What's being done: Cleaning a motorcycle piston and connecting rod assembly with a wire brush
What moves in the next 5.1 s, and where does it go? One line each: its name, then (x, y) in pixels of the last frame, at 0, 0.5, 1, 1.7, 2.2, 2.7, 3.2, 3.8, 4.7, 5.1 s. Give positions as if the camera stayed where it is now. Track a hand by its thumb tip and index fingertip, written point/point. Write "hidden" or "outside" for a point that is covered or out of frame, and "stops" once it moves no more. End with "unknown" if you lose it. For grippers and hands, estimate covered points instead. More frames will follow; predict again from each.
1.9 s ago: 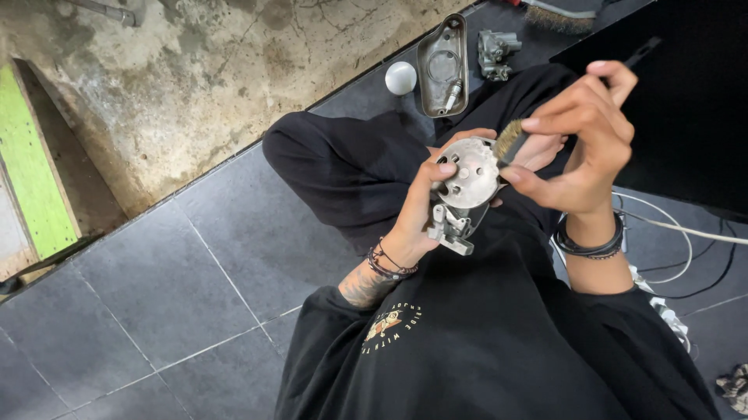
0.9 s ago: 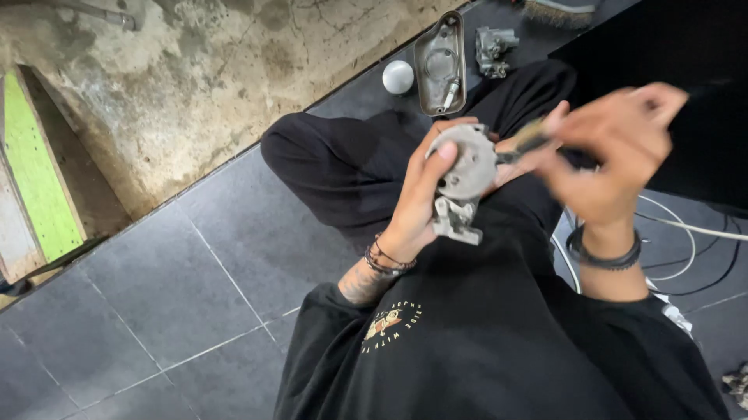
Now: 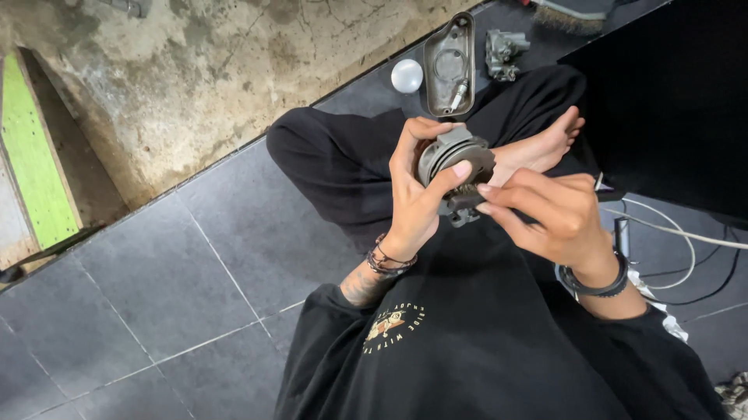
gray metal engine part with round pulley: (456, 169) (433, 155) (416, 136) (433, 133) (435, 132) (449, 159) (454, 184) (493, 195) (455, 169) (440, 175)
small black-handled wire brush: (503, 204) (491, 189) (476, 175) (494, 162) (489, 177) (534, 151) (553, 181) (582, 188) (528, 167) (516, 169)
left hand: (467, 164)/(451, 135) (446, 151)/(426, 127) (435, 131)/(416, 109) (452, 127)/(429, 109) (458, 126)/(435, 107) (449, 147)/(445, 120) (432, 132)/(480, 131) (476, 152)/(515, 140) (426, 143)/(440, 121) (432, 174)/(421, 134)
right hand: (483, 196)/(497, 196) (470, 178)/(477, 183) (459, 160)/(462, 165) (472, 157)/(476, 161) (470, 164)/(472, 167) (525, 149)/(536, 143) (543, 205)/(557, 170) (511, 204)/(593, 123) (512, 174)/(535, 156) (488, 175)/(515, 161)

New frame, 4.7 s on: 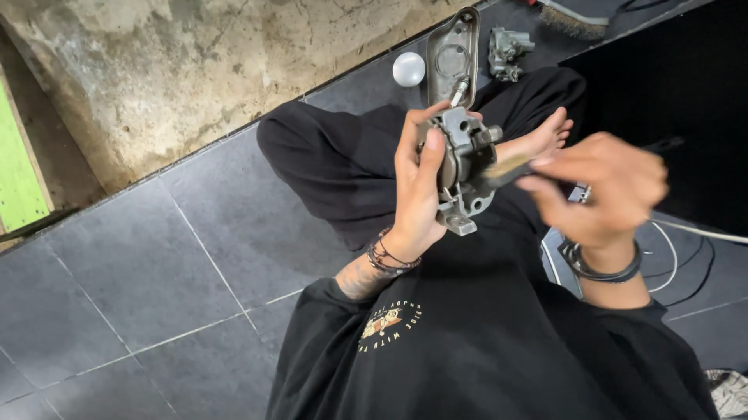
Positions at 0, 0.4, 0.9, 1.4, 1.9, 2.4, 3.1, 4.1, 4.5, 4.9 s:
gray metal engine part with round pulley: (464, 167) (451, 172) (462, 214) (441, 205) (474, 259) (478, 259) (475, 240) (314, 216) (470, 153) (499, 103)
small black-handled wire brush: (538, 168) (525, 169) (491, 201) (517, 115) (571, 211) (619, 179) (604, 166) outside (471, 29) (474, 41)
metal tray-shaped cover: (452, 60) (452, 60) (452, 60) (452, 60) (452, 60) (452, 60) (452, 60) (452, 60) (452, 60) (455, 77)
left hand: (437, 138)/(451, 116) (446, 171)/(432, 129) (493, 247)/(449, 208) (472, 236)/(428, 196) (486, 310)/(486, 256) (486, 310)/(493, 245) (486, 290)/(490, 226) (331, 260)/(307, 201) (485, 191)/(468, 124) (500, 139)/(497, 73)
right hand: (522, 175)/(545, 157) (496, 174)/(523, 161) (491, 205)/(487, 193) (518, 122)/(505, 141) (553, 195)/(571, 202) (558, 193)/(575, 221) (544, 189)/(560, 205) (463, 20)/outside (448, 41)/(446, 21) (460, 36)/(459, 41)

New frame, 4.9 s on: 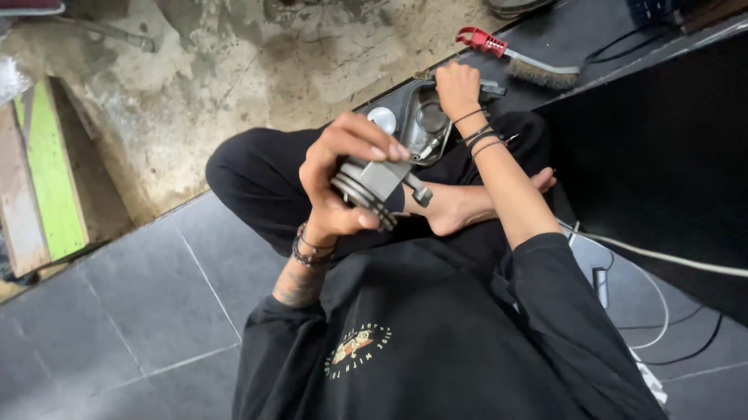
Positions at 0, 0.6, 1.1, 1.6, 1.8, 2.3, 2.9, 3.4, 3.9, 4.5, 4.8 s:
gray metal engine part with round pulley: (374, 187) (243, 192) (269, 201) (288, 196) (288, 193) (309, 183) (355, 163) (382, 172) (349, 160) (348, 187) (320, 175)
small black-handled wire brush: (458, 82) (407, 107) (478, 71) (495, 82) (503, 65) (489, 53) (429, 148) (431, 204) (432, 203) (435, 198) (397, 201)
metal tray-shaped cover: (428, 121) (397, 113) (405, 113) stops
red-handled wire brush: (518, 58) (518, 58) (518, 58) (518, 58) (518, 58) (488, 60) (399, 47) stops
left hand: (370, 221)/(377, 158) (225, 214)/(240, 169) (254, 220)/(267, 177) (272, 214)/(288, 173) (272, 207)/(290, 169) (289, 190)/(309, 163) (324, 129)/(364, 123) (366, 149)/(385, 128) (343, 164)/(351, 118) (339, 195)/(362, 163) (292, 164)/(324, 142)
right hand: (444, 78)/(443, 83) (382, 147)/(375, 107) (445, 76)/(462, 53) (470, 92)/(493, 88) (475, 73)/(500, 63) (467, 73)/(486, 54) (425, 155)/(413, 131) (419, 185)/(437, 188) (431, 210)/(418, 187) (420, 198)/(425, 198) (401, 203)/(408, 209)

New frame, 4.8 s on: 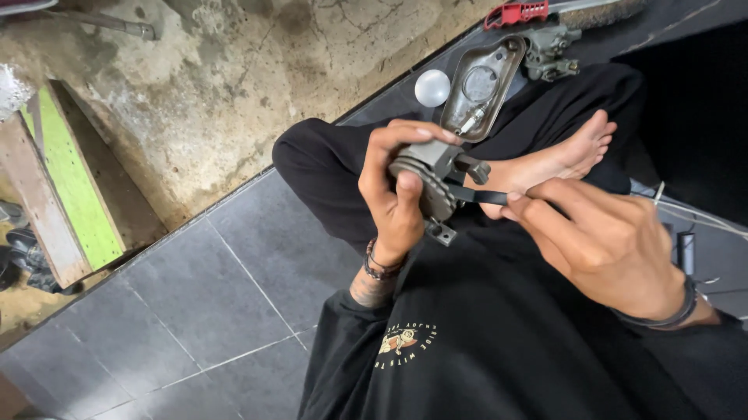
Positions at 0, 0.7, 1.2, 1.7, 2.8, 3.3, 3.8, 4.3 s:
gray metal engine part with round pulley: (435, 184) (449, 150) (424, 145) (455, 154) (458, 135) (458, 123) (478, 129) (475, 141)
small black-handled wire brush: (503, 198) (502, 170) (502, 164) (496, 159) (509, 150) (509, 161) (506, 163) (501, 156)
left hand: (409, 177)/(427, 140) (438, 131)/(444, 106) (399, 116)/(410, 99) (440, 125)/(446, 107) (455, 125)/(462, 100) (451, 105)/(449, 83) (471, 129)/(472, 97) (470, 153)/(470, 114)
right hand: (510, 200)/(517, 206) (500, 161)/(500, 161) (519, 156)/(535, 170) (494, 159)/(503, 154) (513, 152)/(522, 148) (511, 159)/(518, 150) (498, 146)/(502, 168) (481, 152)/(489, 172)

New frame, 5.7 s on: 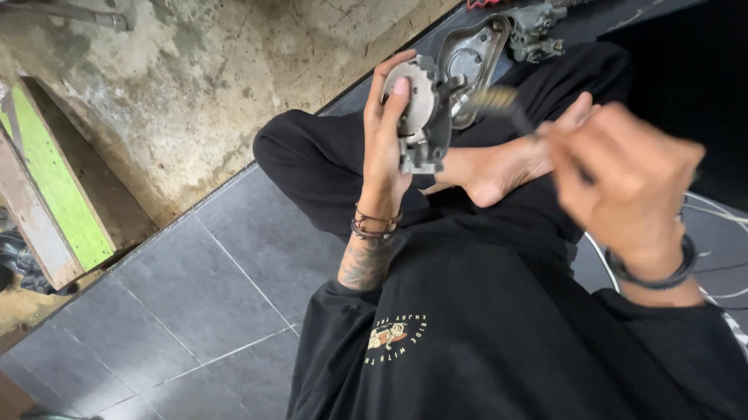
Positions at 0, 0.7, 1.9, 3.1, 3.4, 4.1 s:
gray metal engine part with round pulley: (418, 113) (418, 118) (448, 182) (438, 177) (443, 165) (457, 155)
small black-handled wire brush: (535, 131) (559, 114) (499, 172) (493, 182) (507, 173) (490, 170)
left hand: (410, 83)/(417, 60) (404, 93)/(409, 66) (484, 210)/(439, 160) (434, 204)/(413, 146) (402, 165)/(436, 115) (414, 137)/(450, 100)
right hand: (538, 140)/(544, 153) (546, 123)/(552, 121) (492, 180)/(497, 167) (501, 190)/(499, 184) (511, 175)/(504, 168) (505, 171)/(498, 165)

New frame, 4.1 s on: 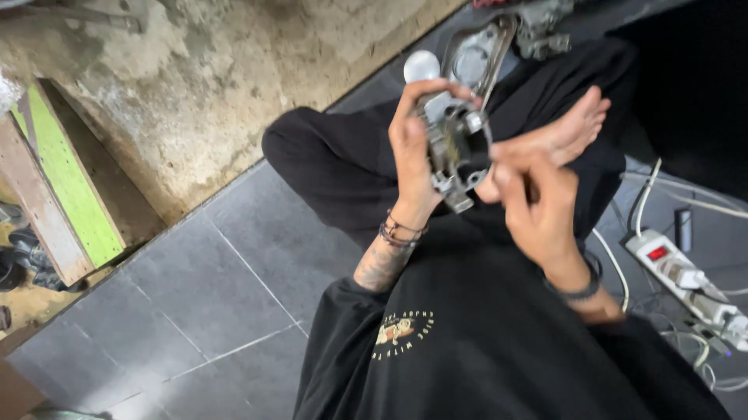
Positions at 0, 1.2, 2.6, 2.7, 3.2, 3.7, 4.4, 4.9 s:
gray metal engine part with round pulley: (456, 147) (472, 161) (503, 167) (504, 164) (502, 153) (497, 150) (484, 154) (491, 148)
small black-handled wire brush: (489, 163) (582, 143) (622, 97) (638, 95) (616, 89) (676, 95) (633, 107) (598, 70)
left hand: (414, 128)/(449, 94) (386, 125)/(491, 127) (481, 151)/(464, 60) (484, 147)/(464, 56) (487, 137)/(460, 46) (474, 129)/(476, 61) (473, 129)/(504, 110) (447, 132)/(498, 128)
right hand: (503, 164)/(497, 159) (507, 121)/(510, 119) (560, 133)/(517, 78) (559, 128)/(508, 82) (549, 129)/(498, 109) (564, 111)/(549, 99) (514, 113)/(532, 109) (535, 93)/(548, 53)

